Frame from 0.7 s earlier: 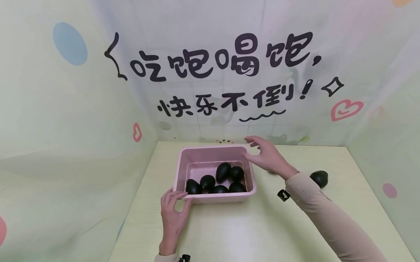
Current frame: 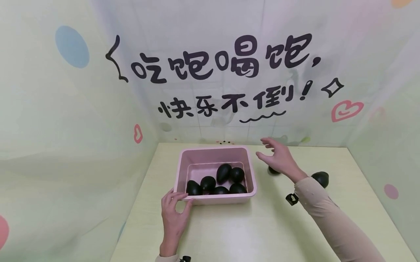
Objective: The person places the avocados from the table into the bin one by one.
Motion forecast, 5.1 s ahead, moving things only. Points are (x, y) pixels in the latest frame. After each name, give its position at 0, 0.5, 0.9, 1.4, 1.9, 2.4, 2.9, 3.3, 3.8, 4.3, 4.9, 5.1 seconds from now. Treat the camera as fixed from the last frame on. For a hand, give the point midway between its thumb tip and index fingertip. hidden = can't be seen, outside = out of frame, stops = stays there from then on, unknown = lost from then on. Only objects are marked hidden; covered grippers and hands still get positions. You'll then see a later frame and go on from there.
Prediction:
right hand: (253, 146) (261, 149) (264, 153) (268, 155) (270, 158) (270, 159) (269, 161) (270, 163) (269, 163) (269, 165) (270, 163) (270, 161)

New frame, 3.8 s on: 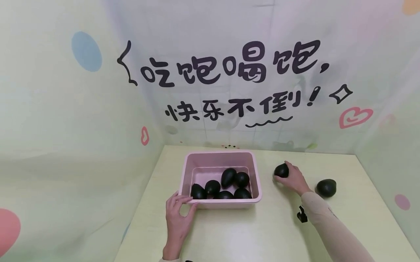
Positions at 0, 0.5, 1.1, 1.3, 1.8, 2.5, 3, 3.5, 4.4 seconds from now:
dark green avocado: (282, 171) (282, 171) (283, 170) (284, 168) (281, 166) (279, 165) (276, 164) (270, 165) (259, 166)
right hand: (275, 168) (275, 170) (276, 168) (276, 166) (274, 164) (270, 163) (267, 163) (261, 164) (249, 165)

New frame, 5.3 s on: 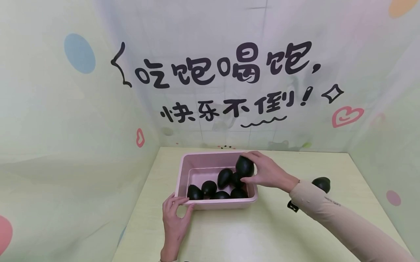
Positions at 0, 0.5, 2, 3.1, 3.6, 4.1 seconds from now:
dark green avocado: (245, 167) (238, 166) (224, 174) (224, 182) stops
right hand: (235, 166) (227, 166) (217, 165) (231, 162) (240, 161) (249, 159)

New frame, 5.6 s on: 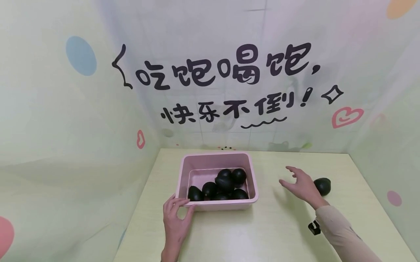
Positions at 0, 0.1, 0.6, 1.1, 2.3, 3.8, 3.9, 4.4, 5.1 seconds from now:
dark green avocado: (322, 186) (322, 186) (322, 186) hidden (321, 185) (318, 181) (316, 180) (313, 178) (307, 177)
right hand: (277, 173) (278, 174) (288, 174) (301, 171) (312, 180) (309, 178) (308, 178) (303, 176) (296, 175)

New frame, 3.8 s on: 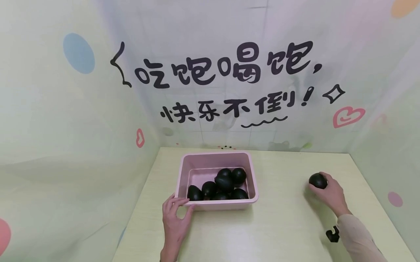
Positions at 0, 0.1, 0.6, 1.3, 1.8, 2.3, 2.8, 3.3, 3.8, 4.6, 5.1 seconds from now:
dark green avocado: (318, 181) (317, 181) (314, 179) (308, 177) (304, 177) (302, 179) (295, 178) (292, 177) (288, 175) (275, 171) (267, 169)
right hand: (309, 178) (308, 178) (304, 176) (296, 175) (293, 176) (290, 177) (283, 177) (281, 176) (276, 175) (263, 171) (256, 170)

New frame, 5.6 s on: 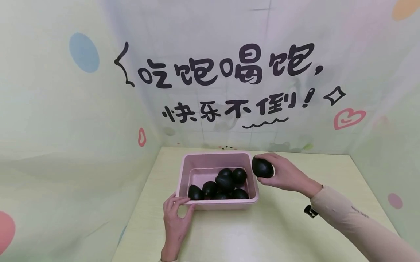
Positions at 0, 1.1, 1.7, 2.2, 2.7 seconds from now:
dark green avocado: (262, 168) (232, 182) (227, 193) stops

